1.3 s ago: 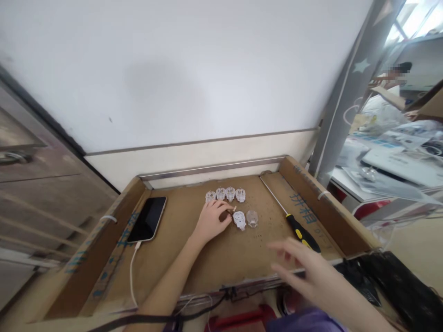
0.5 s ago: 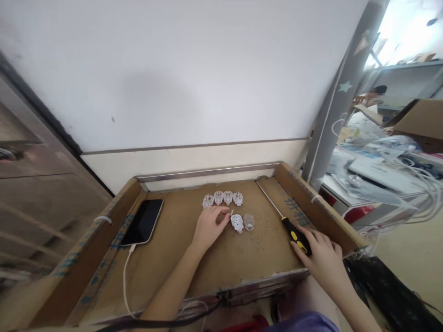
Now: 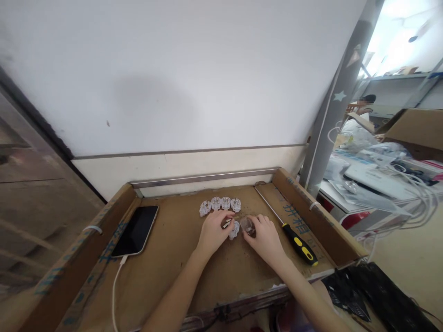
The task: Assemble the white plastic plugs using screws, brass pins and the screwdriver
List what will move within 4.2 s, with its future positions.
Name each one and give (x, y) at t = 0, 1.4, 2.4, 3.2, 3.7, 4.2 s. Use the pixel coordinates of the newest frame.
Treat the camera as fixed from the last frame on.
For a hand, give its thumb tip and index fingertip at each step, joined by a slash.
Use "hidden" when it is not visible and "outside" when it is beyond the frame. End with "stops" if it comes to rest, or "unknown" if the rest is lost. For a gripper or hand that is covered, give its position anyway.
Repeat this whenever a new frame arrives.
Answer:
clear plastic plug cover: (247, 226) (236, 214) (246, 206) (246, 209) (239, 212) (237, 210)
brass pin: (226, 223) (231, 212) hidden hidden hidden hidden
left hand: (231, 220)/(235, 216) (226, 214)/(228, 206) (226, 220)/(228, 220) (225, 214)/(227, 213) (229, 215)/(231, 214) (231, 216)/(234, 215)
right hand: (246, 227)/(247, 219) (234, 218)/(233, 206) (241, 206)/(241, 200) (240, 207)/(239, 202) (237, 210)/(236, 204) (237, 210)/(235, 205)

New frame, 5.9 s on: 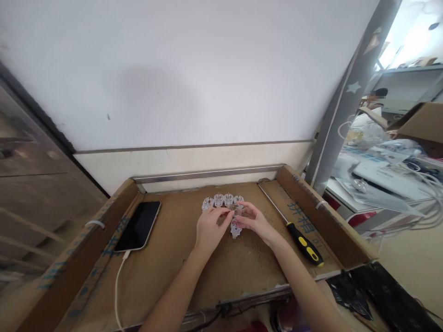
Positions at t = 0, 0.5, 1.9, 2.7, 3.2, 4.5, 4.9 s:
white plastic plug base: (235, 231) (235, 231) (235, 231) (235, 231) (237, 226) (238, 222) (232, 213)
clear plastic plug cover: (238, 212) (238, 215) (235, 213) (238, 214) (249, 207) (243, 207) (238, 212)
left hand: (231, 212)/(230, 213) (231, 213)/(229, 217) (233, 211)/(228, 205) (235, 215)/(234, 207) (237, 224)/(236, 213) (240, 230)/(236, 215) (233, 221)/(231, 205)
right hand: (236, 218)/(235, 204) (235, 219)/(233, 208) (236, 220)/(232, 207) (240, 210)/(233, 210) (251, 201)/(243, 200) (247, 203)/(243, 202) (240, 209)/(240, 205)

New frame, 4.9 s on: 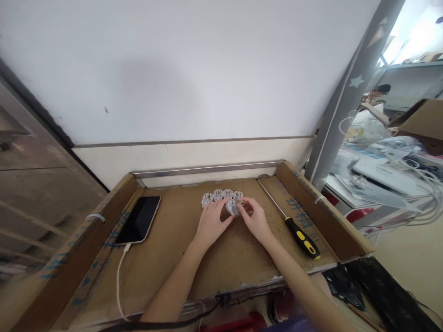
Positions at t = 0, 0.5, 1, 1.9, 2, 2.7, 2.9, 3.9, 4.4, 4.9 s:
left hand: (232, 215)/(230, 200) (233, 218)/(233, 200) (229, 207)/(231, 198) (230, 206)/(233, 202) (230, 206)/(232, 202) (231, 207)/(233, 201) (234, 210)/(233, 202) (229, 208)/(231, 199) (233, 212)/(232, 196) (234, 213)/(235, 197)

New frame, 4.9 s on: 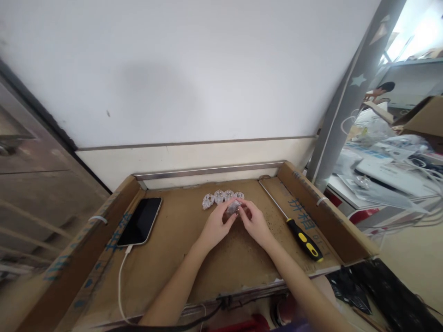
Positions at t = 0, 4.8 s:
white plastic plug base: (233, 207) (245, 232)
clear plastic plug cover: (234, 210) (244, 227)
left hand: (235, 214)/(236, 199) (248, 223)/(247, 220)

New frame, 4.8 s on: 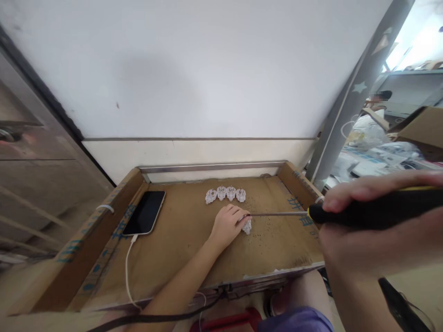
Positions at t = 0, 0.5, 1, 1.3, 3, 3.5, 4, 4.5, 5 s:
black and yellow screwdriver: hidden (315, 197) (308, 199) (301, 201) (319, 206) (315, 204) (310, 202) (303, 197) (307, 199)
left hand: (251, 218)/(249, 214) (252, 228)/(248, 216) (253, 228)/(249, 216) (253, 228)/(251, 216) (249, 222)/(248, 221) (250, 222)/(250, 221) stops

